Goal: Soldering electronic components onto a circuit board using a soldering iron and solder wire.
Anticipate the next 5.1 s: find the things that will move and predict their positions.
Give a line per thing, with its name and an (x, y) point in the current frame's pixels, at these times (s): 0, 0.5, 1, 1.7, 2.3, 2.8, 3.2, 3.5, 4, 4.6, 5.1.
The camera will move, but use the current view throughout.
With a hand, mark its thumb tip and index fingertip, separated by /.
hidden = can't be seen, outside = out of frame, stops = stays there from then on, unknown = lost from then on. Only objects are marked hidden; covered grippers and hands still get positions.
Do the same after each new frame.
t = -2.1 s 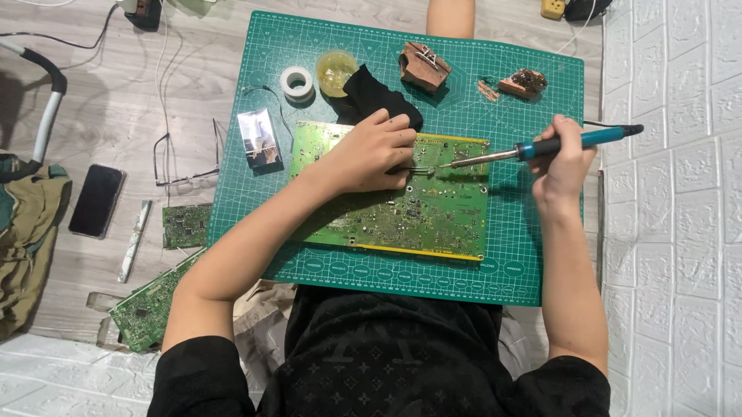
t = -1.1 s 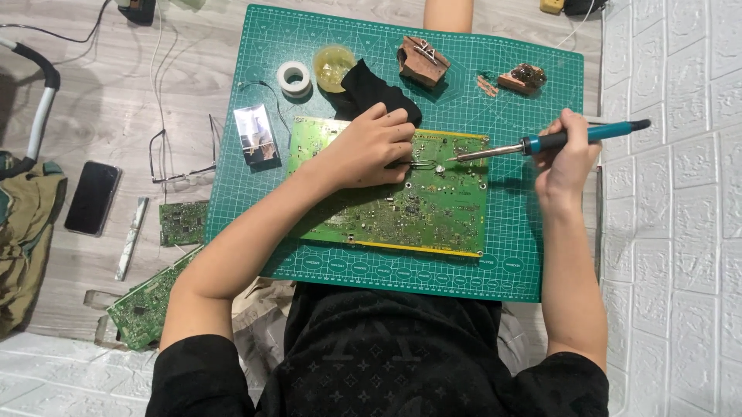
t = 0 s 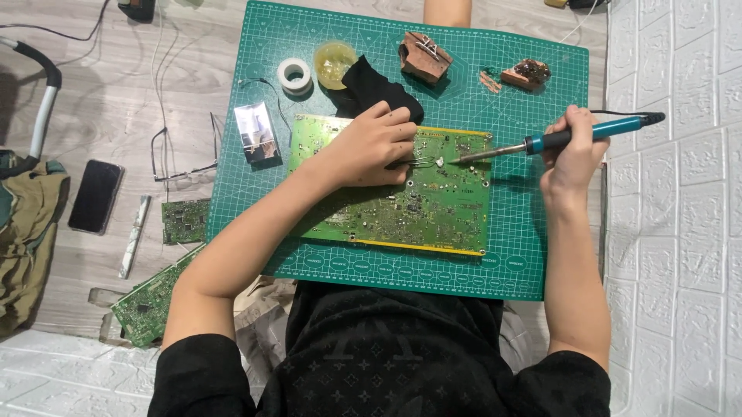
teal soldering iron: (551, 140) (550, 137) (562, 137) (563, 130) (577, 130) (570, 131) (560, 131) (557, 130) (553, 129) (561, 134) (568, 135)
left hand: (405, 168)/(400, 153) (406, 165)/(400, 154) (404, 164)/(398, 152) (403, 164)/(399, 146) (406, 137)/(408, 129) (389, 112)/(422, 68) (394, 110)/(408, 50) (386, 103)/(392, 35) (392, 91)/(393, 41) (392, 88)/(397, 52) (393, 94)/(399, 60)
right hand: (576, 109)/(568, 123) (575, 107)/(569, 123) (588, 106)/(580, 120) (591, 102)/(582, 115) (613, 106)/(599, 124) (599, 104)/(591, 116) (583, 104)/(575, 120) (587, 102)/(580, 116) (578, 103)/(570, 118) (585, 104)/(579, 116) (593, 105)/(588, 118)

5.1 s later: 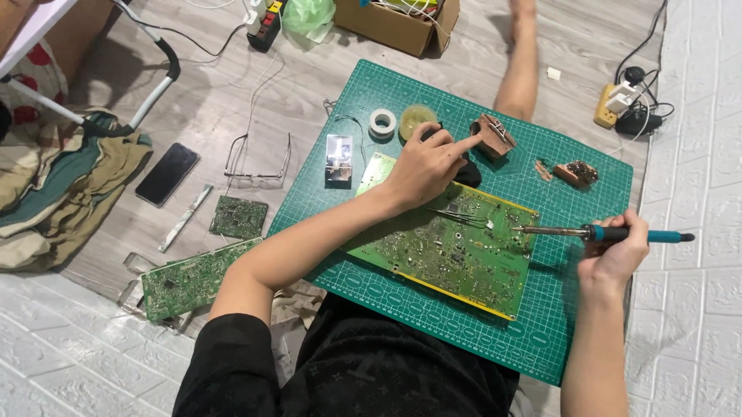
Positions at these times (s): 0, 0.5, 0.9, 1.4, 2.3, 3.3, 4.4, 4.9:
teal soldering iron: (606, 234) (613, 232) (621, 224) (615, 192) (603, 229) (602, 228) (603, 233) (603, 234)
metal tweezers: (457, 215) (457, 215) (457, 215) (466, 215) (468, 221) stops
left hand: (462, 159)/(478, 133) (466, 157)/(477, 141) (460, 170)/(474, 152) (467, 209)/(471, 195) (471, 219)/(465, 212) stops
right hand: (633, 214)/(627, 224) (637, 213)/(630, 223) (648, 218)/(631, 223) (632, 209)/(629, 207) (627, 210)/(633, 215) (631, 212)/(636, 214) stops

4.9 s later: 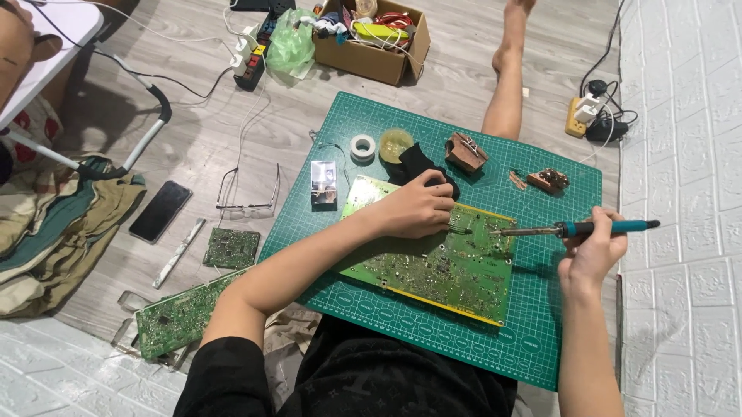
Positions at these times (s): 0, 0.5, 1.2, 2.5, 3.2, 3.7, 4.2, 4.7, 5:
teal soldering iron: (577, 229) (582, 229) (580, 230) (585, 225) (590, 226) (588, 227) (591, 223) (578, 224) (570, 231)
right hand: (601, 211)/(602, 211) (604, 212)/(606, 211) (605, 212)/(606, 212) (610, 209)/(611, 211) (613, 210)/(615, 211) (615, 210)/(618, 213) (616, 206)/(617, 211) (600, 204)/(581, 217) (587, 208)/(571, 225)

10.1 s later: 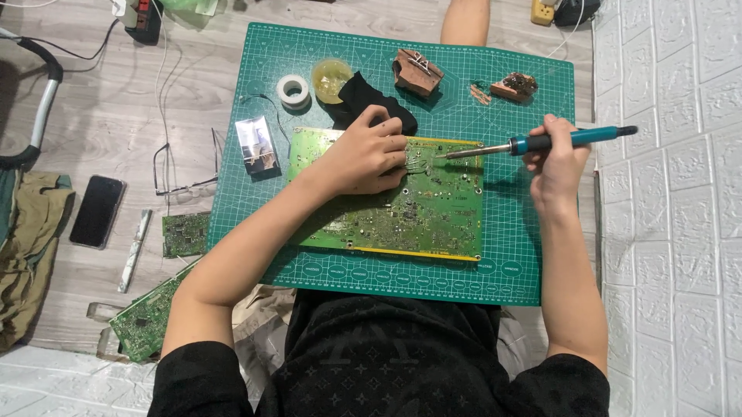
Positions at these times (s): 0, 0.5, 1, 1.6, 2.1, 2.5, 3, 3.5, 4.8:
right hand: (551, 117)/(537, 137) (544, 119)/(530, 143) (549, 115)/(535, 136) (560, 117)/(550, 133) stops

